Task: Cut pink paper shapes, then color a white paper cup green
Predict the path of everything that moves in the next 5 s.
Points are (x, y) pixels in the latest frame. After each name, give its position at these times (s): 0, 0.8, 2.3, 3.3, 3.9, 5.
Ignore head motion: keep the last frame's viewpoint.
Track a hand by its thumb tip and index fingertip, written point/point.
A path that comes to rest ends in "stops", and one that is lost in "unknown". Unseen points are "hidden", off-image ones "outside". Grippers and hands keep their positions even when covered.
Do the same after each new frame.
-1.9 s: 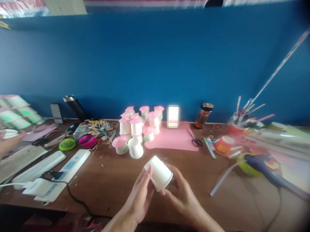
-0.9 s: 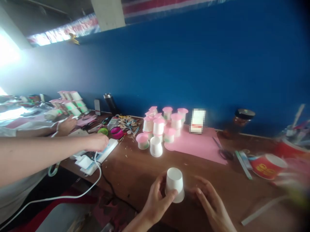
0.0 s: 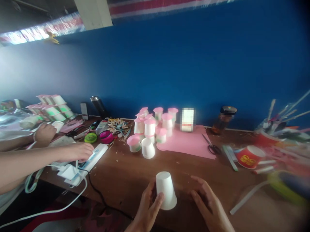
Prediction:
white paper cup: (166, 190) (168, 193) (168, 194) (167, 195) (168, 195) (187, 156)
left hand: (163, 192)/(164, 178) (163, 195)/(164, 178) (164, 196)/(164, 182) (164, 197)/(163, 182) (164, 197)/(163, 182) (189, 162)/(183, 148)
right hand: (193, 190)/(192, 179) (192, 191)/(189, 181) (208, 197)/(205, 181) (206, 200)/(203, 186) (204, 199)/(201, 185) (215, 216)/(211, 205)

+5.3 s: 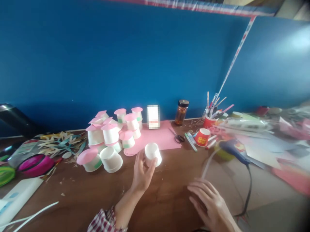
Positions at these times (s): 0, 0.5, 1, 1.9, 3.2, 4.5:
white paper cup: (153, 155) (153, 155) (153, 155) (152, 157) (156, 173) (166, 185)
white marker with green end: (191, 142) (191, 142) (191, 142) (185, 143) (161, 151) (167, 162)
left hand: (155, 158)/(148, 147) (145, 152)/(153, 150) (150, 154)/(153, 151) (149, 154)/(156, 150) (150, 163)/(160, 163) (163, 171)/(176, 180)
right hand: (193, 194)/(187, 187) (168, 179)/(163, 162) (179, 172)/(174, 162) (189, 152)/(189, 150) (161, 143)/(157, 152) (180, 138)/(182, 135)

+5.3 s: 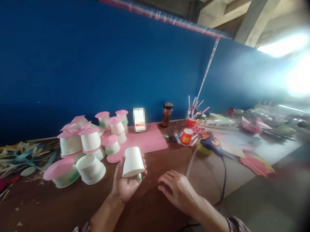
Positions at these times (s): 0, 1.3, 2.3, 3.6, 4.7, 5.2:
white paper cup: (133, 162) (143, 168) stops
white marker with green end: (139, 176) (147, 184) stops
left hand: (126, 156)/(140, 154) (138, 161)/(150, 160) stops
right hand: (161, 186)/(160, 187) (203, 159)/(197, 156) (212, 151)/(214, 146) (216, 150)/(212, 140) (214, 153)/(210, 152) (212, 155)/(210, 153)

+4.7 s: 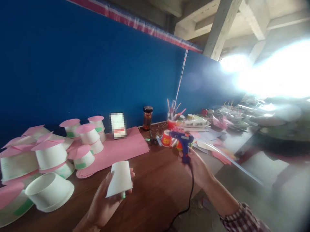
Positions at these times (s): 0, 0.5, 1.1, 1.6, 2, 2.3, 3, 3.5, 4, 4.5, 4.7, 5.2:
white paper cup: (120, 179) (120, 178) (121, 178) (121, 178) (121, 178) (121, 177) (112, 173) (115, 174) (110, 171) (111, 167) (111, 167) (113, 167)
white marker with green end: (123, 195) (123, 195) (123, 195) (123, 195) (122, 196) (121, 195) (118, 185) (125, 185) (131, 162) (135, 154) (141, 158) (128, 168)
blue hot glue gun: (183, 141) (182, 141) (194, 138) (187, 142) (187, 144) stops
left hand: (115, 171)/(128, 169) (115, 172)/(128, 168) (116, 172)/(126, 165) (116, 173)/(126, 166) (114, 172)/(127, 167) (113, 172)/(127, 167) (101, 169)/(117, 162) (105, 171)/(118, 166) (102, 167)/(116, 163) (105, 168)/(113, 163) (101, 168)/(112, 162) (107, 169)/(112, 161)
right hand: (187, 151)/(184, 151) (186, 154)/(185, 152) (200, 148)/(197, 137) (195, 150)/(190, 140) unknown

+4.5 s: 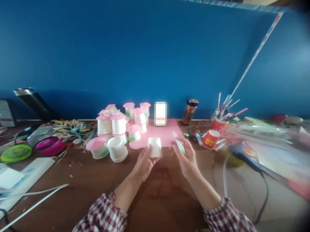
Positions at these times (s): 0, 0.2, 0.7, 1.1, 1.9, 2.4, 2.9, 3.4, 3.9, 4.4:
white paper cup: (155, 148) (155, 147) (157, 148) (156, 148) (159, 150) (160, 151) stops
white marker with green end: (179, 143) (183, 149) (169, 153) (183, 156) (180, 158) (183, 158) stops
right hand: (175, 144)/(176, 141) (180, 146)/(178, 149) (169, 160)/(163, 148) (179, 156)/(175, 153) (170, 157)/(172, 156) stops

